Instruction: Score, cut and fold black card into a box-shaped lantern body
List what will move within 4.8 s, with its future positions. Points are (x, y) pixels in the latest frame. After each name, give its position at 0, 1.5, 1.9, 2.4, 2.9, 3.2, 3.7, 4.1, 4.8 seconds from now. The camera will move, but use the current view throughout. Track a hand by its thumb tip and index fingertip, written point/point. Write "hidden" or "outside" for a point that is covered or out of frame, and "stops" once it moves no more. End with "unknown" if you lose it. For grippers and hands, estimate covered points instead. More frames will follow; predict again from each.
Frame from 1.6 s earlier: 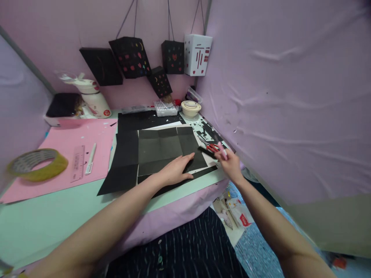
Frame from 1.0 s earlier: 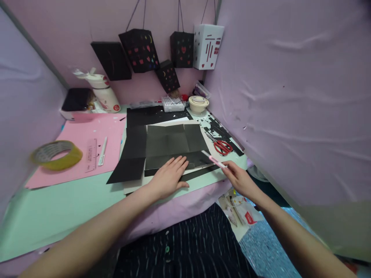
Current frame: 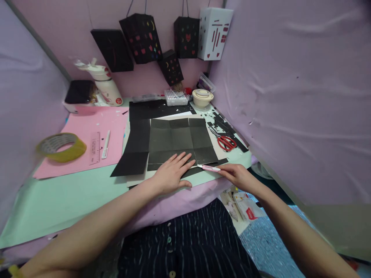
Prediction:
creased black card sheet: (168, 144) (168, 144) (178, 142) (176, 143) (176, 143) (176, 143) (176, 143) (167, 145) (157, 145)
pink craft knife: (210, 168) (200, 172) (204, 170) (205, 169) (201, 172) (197, 174) (200, 176) (214, 151) (195, 148)
left hand: (192, 186)/(194, 162) (190, 189)/(191, 160) (183, 170)/(190, 154) (180, 173)/(191, 162) unknown
right hand: (218, 171)/(211, 170) (207, 177)/(203, 176) (210, 174)/(208, 176) (211, 174)/(207, 174) (208, 177)/(205, 178) (205, 179)/(201, 178) (210, 182)/(206, 182) (209, 160)/(209, 158) (198, 159)/(200, 157)

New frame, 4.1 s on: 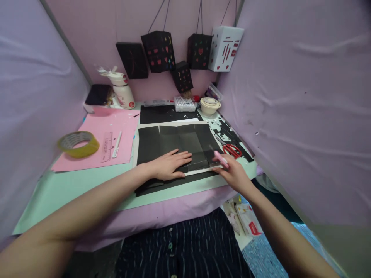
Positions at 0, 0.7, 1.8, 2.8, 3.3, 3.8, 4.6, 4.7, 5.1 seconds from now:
pink craft knife: (220, 158) (201, 154) (218, 151) (203, 174) (200, 178) (188, 181) (182, 184) (183, 185) (185, 194)
left hand: (186, 177)/(193, 160) (185, 177)/(189, 161) (185, 177)/(180, 170) (184, 168)/(193, 170) (184, 168)/(193, 169) (182, 167)/(192, 170) (183, 168)/(193, 169) stops
right hand: (214, 166)/(215, 165) (204, 165)/(205, 163) (219, 158)/(225, 161) (209, 178)/(214, 182) (206, 182)/(213, 187) (191, 186)/(199, 190) (187, 190)/(193, 193) (187, 191)/(193, 194) (193, 198)/(200, 204)

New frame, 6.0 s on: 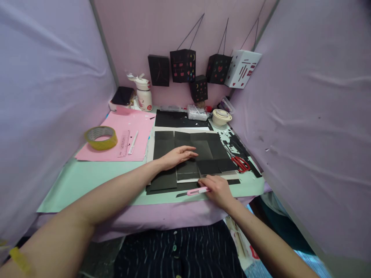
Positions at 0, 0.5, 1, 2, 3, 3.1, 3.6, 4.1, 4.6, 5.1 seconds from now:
pink craft knife: (197, 192) (193, 187) (251, 127) (138, 109) hidden hidden (132, 129) stops
short black card strip: (187, 185) (187, 184) (242, 124) hidden hidden hidden hidden hidden hidden hidden
left hand: (193, 153)/(196, 149) (193, 153)/(196, 150) (193, 153)/(196, 150) (148, 122)/(149, 121) unknown
right hand: (202, 181)/(199, 182) (199, 181)/(195, 179) (248, 134)/(249, 135) (179, 163)/(180, 149) (100, 152)/(110, 143) unknown

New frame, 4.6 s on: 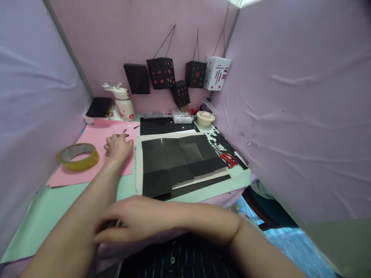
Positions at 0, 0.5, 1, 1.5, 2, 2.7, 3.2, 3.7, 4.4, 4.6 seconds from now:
creased black card sheet: (179, 159) (179, 159) (177, 162) (175, 151) (173, 154) (175, 158) (175, 162) stops
red-handled scissors: (226, 158) (226, 158) (226, 158) (226, 158) (226, 158) (226, 158) (226, 158) (223, 158) (232, 166) (231, 180)
left hand: (131, 140)/(129, 136) (145, 140)/(146, 140) (150, 145)/(145, 144) (139, 135)/(132, 129) (139, 135)/(133, 129) (209, 188)/(210, 187) (194, 168)/(196, 168) (195, 175)/(195, 170) (192, 170)/(195, 167) (192, 170)/(195, 168)
right hand: (93, 243)/(96, 237) (228, 160)/(230, 161) (220, 158)/(224, 160) (220, 155)/(225, 156) (218, 159)/(223, 159) (219, 157)/(222, 158) (222, 161)/(225, 160) (226, 160)/(227, 160) (227, 167)/(228, 164) (225, 179)/(225, 176)

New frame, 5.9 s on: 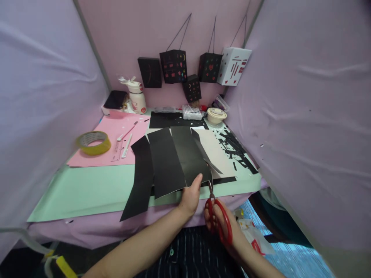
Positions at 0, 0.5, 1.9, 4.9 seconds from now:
red-handled scissors: (214, 206) (213, 203) (214, 203) (218, 196)
left hand: (199, 176)/(194, 171) (200, 177)/(197, 173) (207, 175)/(202, 175) unknown
right hand: (212, 203)/(208, 213) (211, 197)/(209, 207) (209, 197)/(209, 207) (209, 190)/(214, 198)

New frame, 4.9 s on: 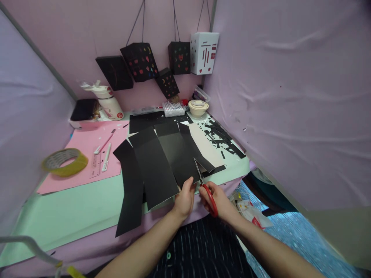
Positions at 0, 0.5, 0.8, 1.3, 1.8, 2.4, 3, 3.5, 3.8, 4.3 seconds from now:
creased black card sheet: hidden (162, 164) (162, 164) (162, 163) (158, 162) (160, 161) (156, 170) (156, 171) (158, 163) (160, 165)
red-handled scissors: (206, 190) (206, 188) (206, 188) (207, 189) (215, 209) (213, 170) (213, 168) (231, 169) (236, 138) (210, 211)
thin black card sliver: hidden hidden hidden hidden hidden hidden (199, 174) (216, 174) (226, 136) hidden
right hand: (196, 186)/(204, 192) (196, 185)/(203, 191) (196, 186)/(204, 190) (195, 190)/(206, 192) (206, 212)/(215, 212) (200, 172)/(209, 171) (203, 172)/(210, 169) (219, 173)/(227, 169) (227, 139)/(236, 140) (204, 218)/(211, 216)

